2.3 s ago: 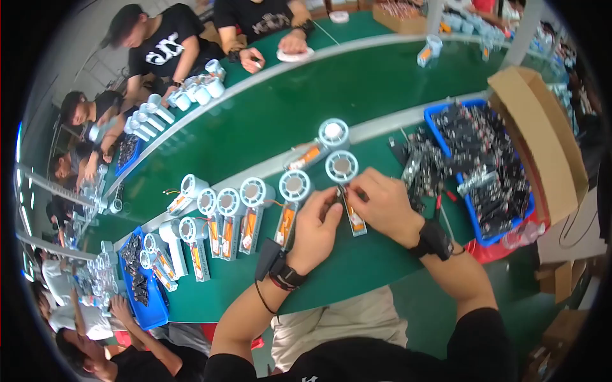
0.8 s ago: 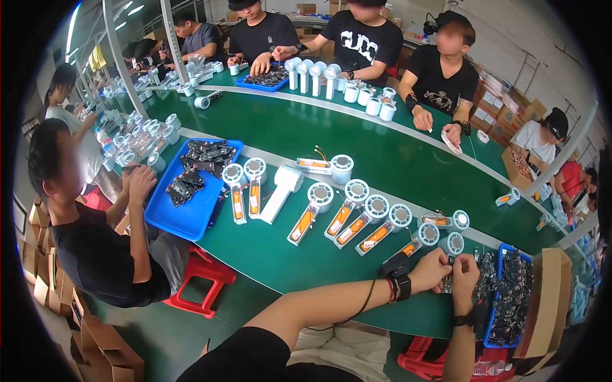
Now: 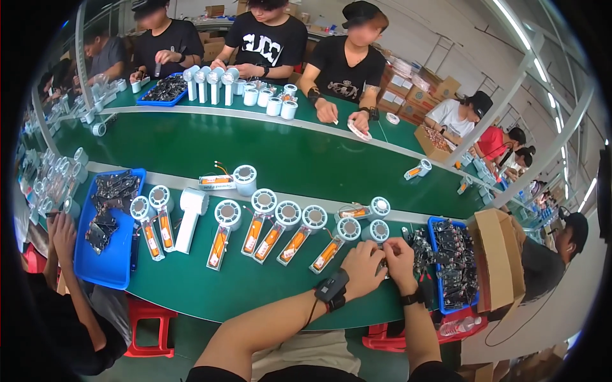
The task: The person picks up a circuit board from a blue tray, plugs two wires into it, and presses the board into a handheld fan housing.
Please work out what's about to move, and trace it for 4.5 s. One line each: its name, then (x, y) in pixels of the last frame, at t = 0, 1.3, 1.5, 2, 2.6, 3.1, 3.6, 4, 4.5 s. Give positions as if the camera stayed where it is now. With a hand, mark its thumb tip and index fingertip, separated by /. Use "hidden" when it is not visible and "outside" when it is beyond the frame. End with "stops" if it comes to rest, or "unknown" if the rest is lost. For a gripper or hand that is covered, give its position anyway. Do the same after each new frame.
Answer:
light blue handheld fan housing: (381, 246) (367, 171) (358, 171) stops
light blue handheld fan housing: (366, 209) (366, 209) (366, 209) (385, 214) (377, 230) stops
small black circuit board: hidden hidden hidden hidden hidden (409, 200) (354, 238) (341, 233) (349, 229)
left hand: (384, 269)/(381, 256) (371, 277)/(376, 261) (368, 275)/(370, 259) (355, 246)/(352, 223) (356, 257)/(355, 251) (366, 254)/(363, 239) (357, 243)/(356, 226) (353, 234)/(348, 218) (351, 231)/(352, 227)
right hand: (384, 245)/(384, 243) (379, 181)/(386, 183) (373, 185)/(379, 187) (384, 211)/(402, 190) (414, 234)/(416, 226) (419, 204)/(420, 194) (364, 232)/(363, 224) (364, 236)/(363, 228) (358, 232)/(362, 229)

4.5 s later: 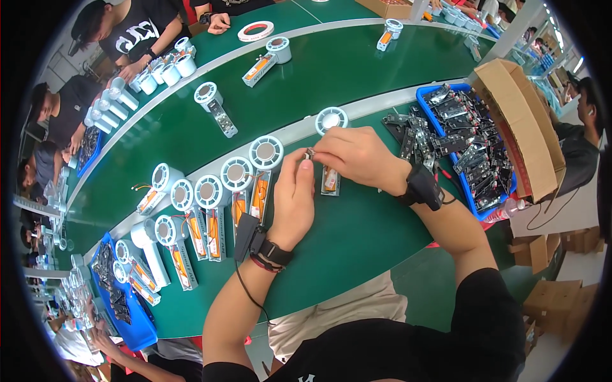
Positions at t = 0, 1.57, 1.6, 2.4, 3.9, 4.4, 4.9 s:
small black circuit board: (306, 159) (313, 164) (313, 164) (316, 171) stops
left hand: (308, 162)/(312, 151) (313, 161)/(322, 168) (312, 161)/(322, 170) (314, 167)/(323, 178) (324, 176)/(317, 154) stops
right hand: (319, 157)/(322, 152) (326, 164)/(329, 155) (326, 165)/(328, 154) (327, 175)/(328, 164) (338, 151)/(333, 144) (338, 161)/(330, 155) (331, 168)/(325, 158)

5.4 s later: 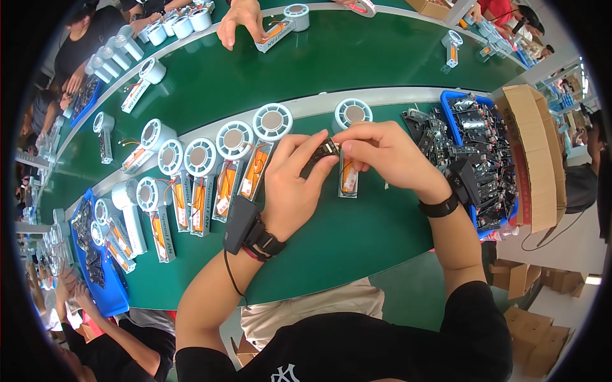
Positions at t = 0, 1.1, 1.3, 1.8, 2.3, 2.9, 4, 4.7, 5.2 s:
small black circuit board: hidden (327, 160) (325, 155) (328, 155) (336, 142) (334, 143) (334, 156) (347, 143) (350, 151)
right hand: (343, 149)/(334, 148) (340, 161)/(337, 158) (337, 157)/(338, 150) (333, 152)/(339, 149) (368, 173)/(380, 162) (359, 174)/(361, 166) (354, 145)/(349, 136) (369, 140)/(364, 135) (377, 137)/(378, 132)

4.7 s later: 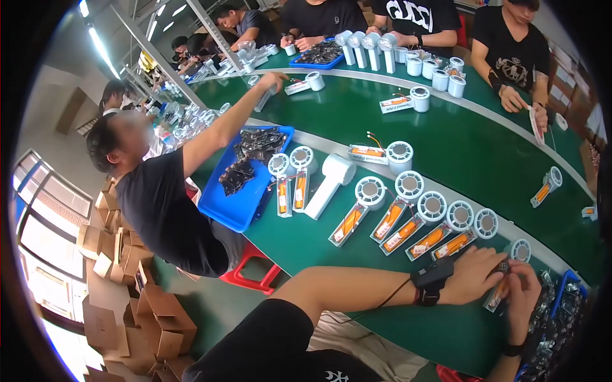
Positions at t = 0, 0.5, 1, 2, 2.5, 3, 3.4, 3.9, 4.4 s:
small black circuit board: (501, 267) (501, 274) (500, 269) (490, 276) (493, 281) (495, 276) stops
left hand: (495, 275)/(502, 254) (496, 281)/(504, 263) (489, 277)/(502, 264) (481, 283)/(503, 273) (481, 282)/(502, 272) (493, 286)/(502, 271) (496, 282)/(500, 270) (496, 285)/(494, 277) (497, 284)/(497, 276)
right hand: (511, 275)/(511, 270) (515, 276)/(517, 273) (502, 273)/(502, 269) (498, 281)/(502, 278) (494, 286)/(504, 286) (499, 289)/(504, 279) (502, 283)/(507, 279) (501, 291)/(505, 283) (502, 288)/(507, 277)

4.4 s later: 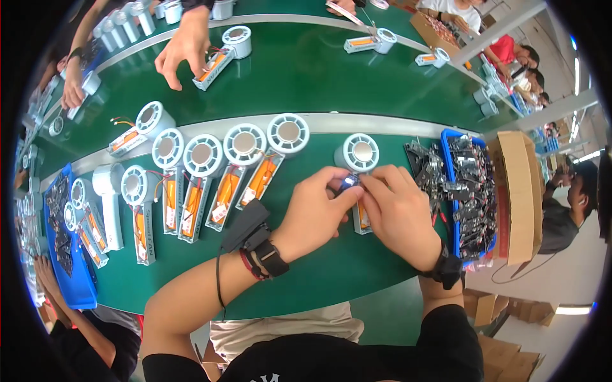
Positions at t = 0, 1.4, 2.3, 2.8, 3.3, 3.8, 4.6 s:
light blue handheld fan housing: (361, 181) (359, 183) (326, 172) (231, 94) (180, 101) stops
small black circuit board: (348, 184) (359, 210) (309, 186) (204, 126) (181, 113) stops
light blue handheld fan housing: (372, 42) (372, 42) (372, 42) (372, 42) (249, 36) (241, 34) (327, 149)
left hand: (359, 187)/(355, 177) (368, 194)/(360, 189) (380, 201)/(369, 185) (377, 205)/(373, 200) (384, 211)/(375, 205) (376, 211)/(370, 206) (367, 193)/(362, 187)
right hand: (370, 189)/(367, 175) (379, 183)/(382, 174) (377, 172)/(381, 158) (320, 76)/(331, 60) (274, 25)/(277, 8) (260, 42)/(252, 29) (373, 163)/(353, 142)

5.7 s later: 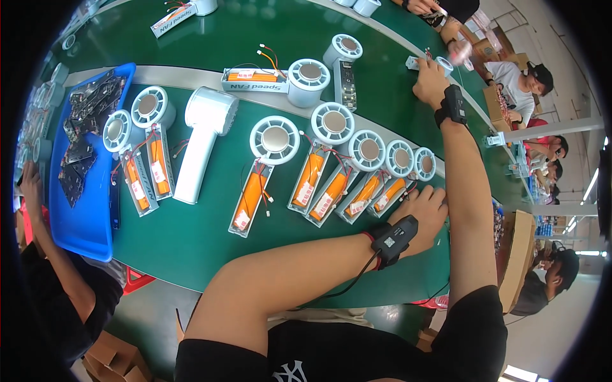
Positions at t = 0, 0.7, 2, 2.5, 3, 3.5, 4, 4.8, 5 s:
light blue handheld fan housing: hidden hidden (442, 188) (440, 176) (437, 175) (431, 171) stops
light blue handheld fan housing: (429, 65) (420, 66) (464, 230) (470, 225) (470, 225) hidden hidden hidden hidden
left hand: (430, 221)/(438, 212) (430, 219)/(437, 210) (427, 201)/(437, 190) (431, 204)/(440, 193) (431, 207)/(437, 197) stops
right hand: (423, 82)/(420, 58) (400, 65)/(400, 55) (453, 194)/(451, 193) (454, 114)/(459, 103) (417, 83)/(429, 77) (419, 62)/(432, 54) (410, 62)/(421, 53) (411, 64)/(411, 58) (425, 75)/(426, 60)

